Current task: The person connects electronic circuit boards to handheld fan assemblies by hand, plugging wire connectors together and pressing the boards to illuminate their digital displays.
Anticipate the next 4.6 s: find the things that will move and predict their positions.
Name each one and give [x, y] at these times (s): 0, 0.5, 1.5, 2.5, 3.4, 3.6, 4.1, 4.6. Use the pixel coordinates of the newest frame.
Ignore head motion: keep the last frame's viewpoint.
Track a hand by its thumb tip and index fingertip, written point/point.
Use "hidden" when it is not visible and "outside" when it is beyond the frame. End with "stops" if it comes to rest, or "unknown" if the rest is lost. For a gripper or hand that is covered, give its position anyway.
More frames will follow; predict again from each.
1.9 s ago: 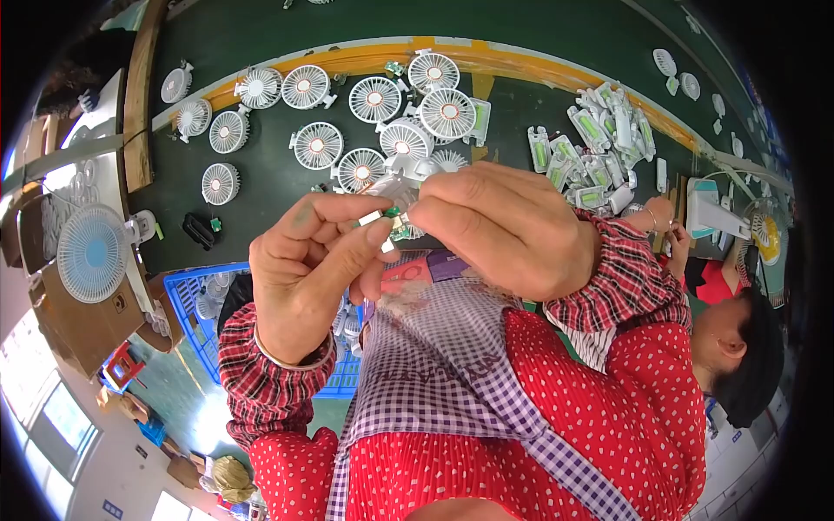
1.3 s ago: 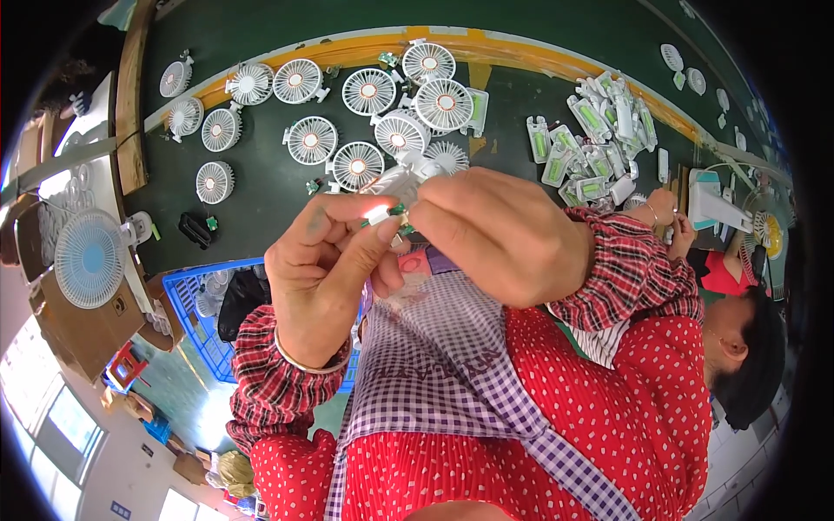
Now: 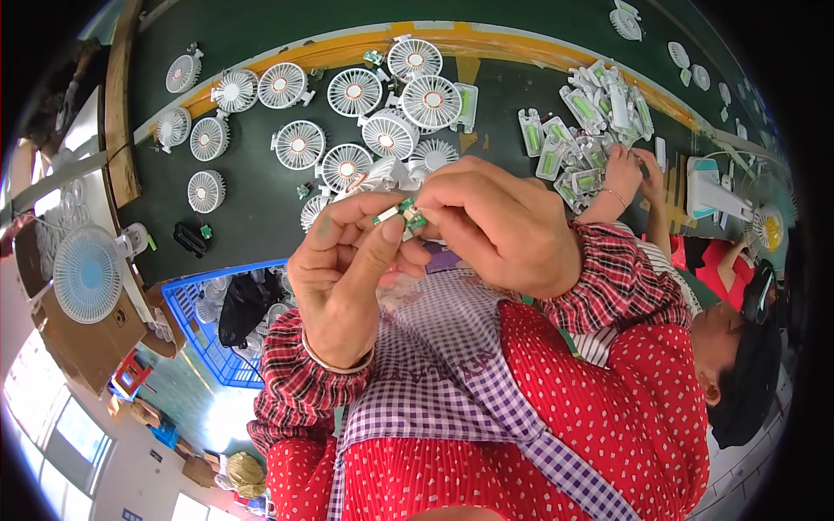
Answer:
white round fan head: [377, 178] [356, 176] [368, 177] [375, 166] hidden hidden outside outside
small green circuit board: [405, 215] [383, 213] [376, 211] [389, 203] outside outside [638, 39] [638, 39]
white fan handle with green battery: [413, 173] [401, 176] [414, 169] hidden hidden hidden outside outside
left hand: [393, 228]/[393, 198] [390, 227]/[381, 200] [374, 228]/[374, 189] [386, 228]/[381, 188] outside outside outside outside
right hand: [441, 210]/[434, 196] [431, 223]/[430, 207] [429, 237]/[423, 212] [424, 206]/[414, 177] outside outside [625, 48]/[626, 44] [616, 108]/[613, 107]

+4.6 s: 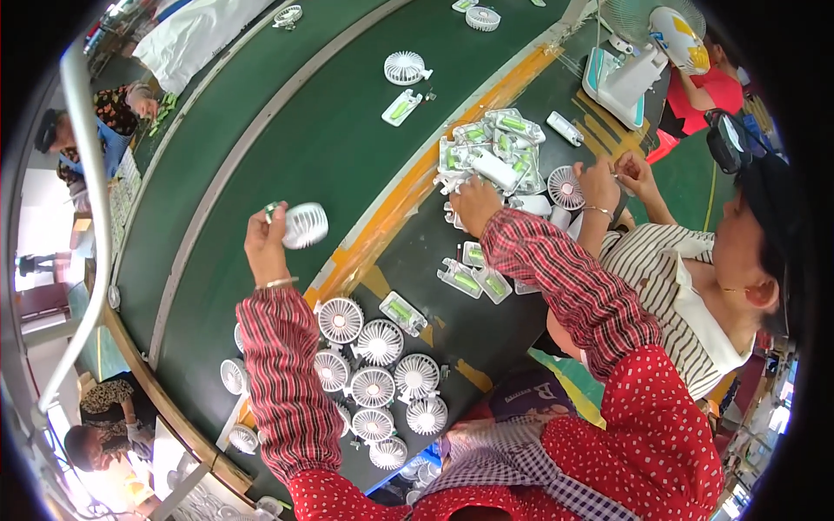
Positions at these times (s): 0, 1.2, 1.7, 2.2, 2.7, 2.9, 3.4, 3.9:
white round fan head: [304, 225] [376, 474] [377, 493] [404, 516] outside outside outside [370, 520]
small green circuit board: [271, 211] [335, 510] outside outside outside stops
white fan handle with green battery: [459, 208] [337, 427] [360, 482] outside outside outside outside outside
left hand: [277, 209]/[278, 208] [354, 493]/[349, 482] outside/[348, 518] outside outside outside outside outside
right hand: [460, 207]/[459, 204] [346, 435]/[343, 430] [381, 490]/[387, 481] outside outside outside outside outside

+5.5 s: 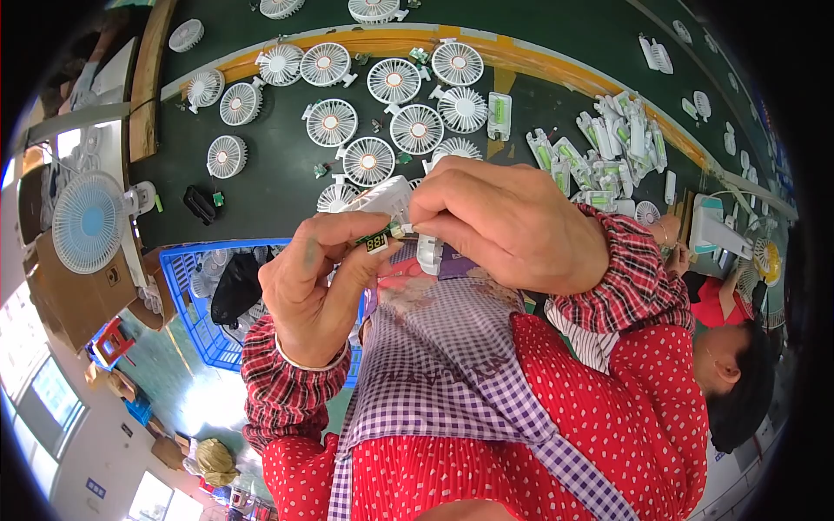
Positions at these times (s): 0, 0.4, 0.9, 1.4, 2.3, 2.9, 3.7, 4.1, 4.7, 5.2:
white round fan head: [380, 202] [387, 194] [388, 202] [406, 196] outside [603, 11] [629, 48] stops
small green circuit board: [378, 240] [387, 239] [391, 243] [411, 229] [548, 1] [638, 29] [614, 16] [614, 16] [614, 16] hidden
white fan handle with green battery: [429, 250] [437, 249] [430, 247] [452, 196] [621, 42] [634, 33] stops
white round fan head: [280, 5] [280, 5] [280, 5] [280, 5] [280, 5] [280, 5] outside outside [430, 160] [428, 188]
small green circuit board: outside outside outside outside outside outside outside outside [403, 145] [411, 162]
white fan handle with green battery: hidden hidden hidden [554, 161] [554, 161] [554, 161] [553, 156] [536, 99] [470, 139] [460, 163]
left hand: [376, 245]/[373, 223] [374, 244]/[373, 223] [383, 250]/[383, 228] [403, 236]/[394, 213] [522, 43]/[518, 13] outside outside outside [395, 149]/[407, 127] [405, 170]/[424, 142]
right hand: [434, 234]/[431, 216] [435, 237]/[430, 216] [436, 244]/[428, 226] [446, 223]/[441, 215] [540, 35]/[536, 36] [613, 29]/[615, 33] [556, 131]/[558, 132] [567, 90]/[561, 89] [488, 120]/[476, 107] [475, 144]/[472, 121]

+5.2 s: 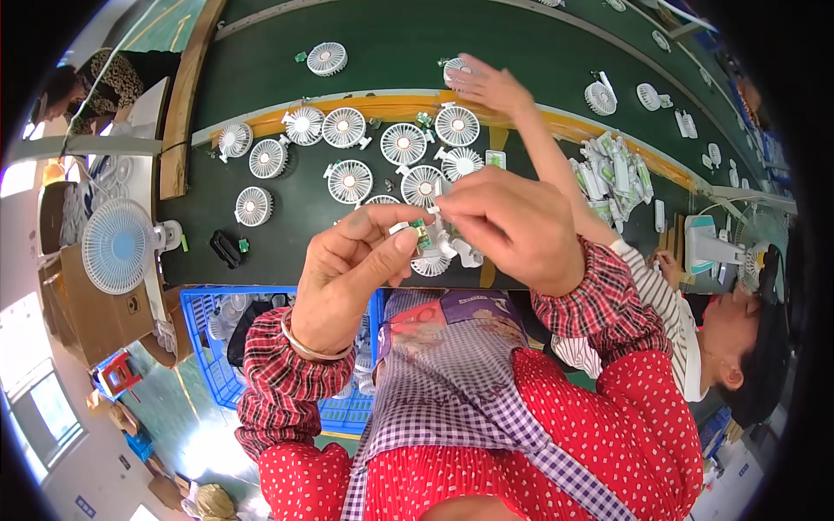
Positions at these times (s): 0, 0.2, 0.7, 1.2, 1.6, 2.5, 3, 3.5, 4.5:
white round fan head: [429, 247] [427, 254] [422, 270] [409, 236] [408, 249] [386, 246] [393, 243] [399, 249] [405, 237]
small green circuit board: [413, 232] [391, 236] [390, 243] [393, 241] [394, 263] [400, 271] [407, 271] [412, 277] [419, 258]
white fan handle with green battery: [451, 228] [458, 174] [436, 261] [437, 268] [438, 280] [434, 289] [433, 290] [435, 296] [441, 277]
left hand: [409, 239]/[422, 217] [405, 238]/[417, 226] [413, 249]/[412, 237] [396, 255]/[403, 222] [392, 272]/[392, 249] [398, 286]/[394, 262] [404, 287]/[400, 264] [409, 288]/[403, 268] [417, 271]/[409, 252]
right hand: [458, 216]/[454, 201] [460, 237]/[451, 216] [436, 249]/[435, 234] [445, 248]/[445, 240] [442, 259]/[439, 248] [450, 297]/[445, 267] [453, 295]/[450, 271] [451, 294]/[448, 276] [453, 267]/[443, 254]

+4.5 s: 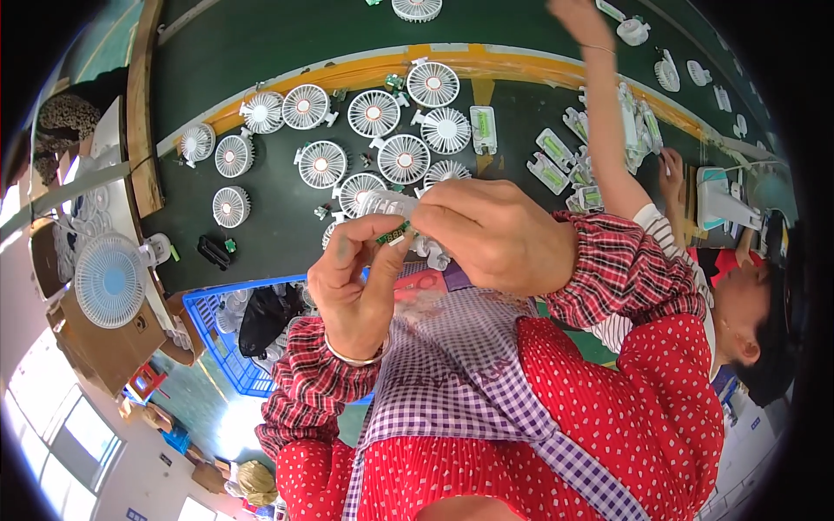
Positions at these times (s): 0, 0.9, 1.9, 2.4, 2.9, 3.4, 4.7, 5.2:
white round fan head: [386, 207] [495, 32] [574, 28] hidden hidden hidden hidden hidden
small green circuit board: [395, 234] [511, 17] hidden hidden hidden hidden hidden hidden
white fan handle with green battery: [431, 249] [514, 36] [582, 41] [582, 41] hidden hidden hidden hidden
white round fan head: [446, 129] [446, 129] [446, 129] [446, 129] [446, 129] [446, 129] [438, 201] [384, 164]
small green circuit board: hidden hidden hidden [401, 117] [424, 105] [454, 106] [437, 172] [402, 203]
white fan handle with green battery: [547, 173] [547, 173] [547, 173] [547, 173] [542, 173] [546, 177] [502, 163] [448, 240]
left hand: [402, 245]/[390, 225] [427, 51]/[418, 48] [413, 118]/[404, 114] [408, 108]/[401, 107] [421, 111]/[419, 102] [450, 111]/[455, 99] [434, 181]/[437, 160] [416, 211]/[419, 191]
right hand: [441, 239]/[426, 225] [506, 17]/[502, 18] [538, 174]/[543, 165] [531, 168]/[534, 168] [535, 178]/[536, 178] [544, 190]/[546, 190] [510, 130]/[492, 136] [436, 179]/[429, 204]

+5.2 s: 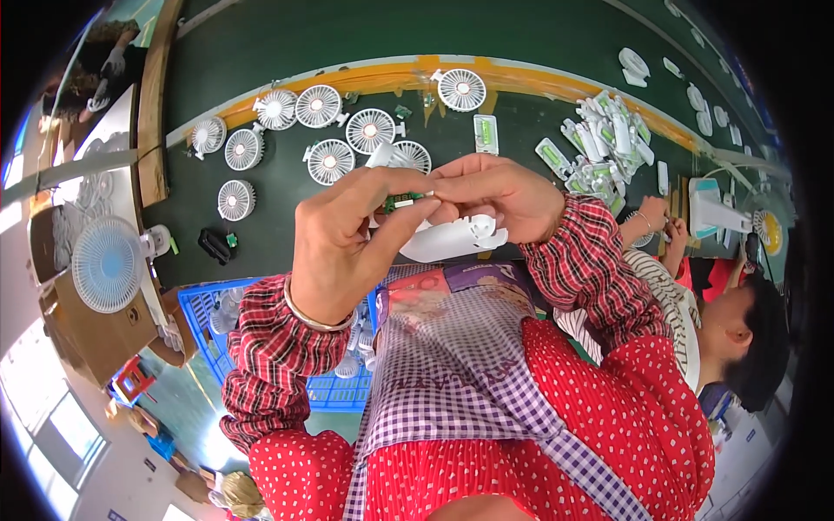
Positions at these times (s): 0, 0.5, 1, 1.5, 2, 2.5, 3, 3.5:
white round fan head: [386, 162] [368, 232] [384, 229] [376, 248] [384, 241] [355, 189] [399, 245] [383, 245]
small green circuit board: [404, 201] [371, 196] [359, 209] [347, 223] [345, 217] [370, 220] [380, 225] [352, 209]
white fan handle with green battery: [451, 238] [430, 162] [395, 147] [365, 177] [353, 174] [384, 184] [377, 242] [362, 227]
left hand: [418, 209]/[421, 188] [395, 197]/[396, 184] [368, 186]/[374, 182] [377, 220]/[377, 206] [365, 214]/[373, 205] [365, 233]/[367, 200] [363, 240]/[370, 209] [343, 225]/[347, 194]
right hand: [437, 177]/[431, 203] [422, 201]/[413, 165] [396, 189]/[402, 177] [402, 215]/[402, 200] [399, 210]/[392, 192] [432, 216]/[414, 203] [429, 218]/[427, 202] [417, 215]/[417, 202]

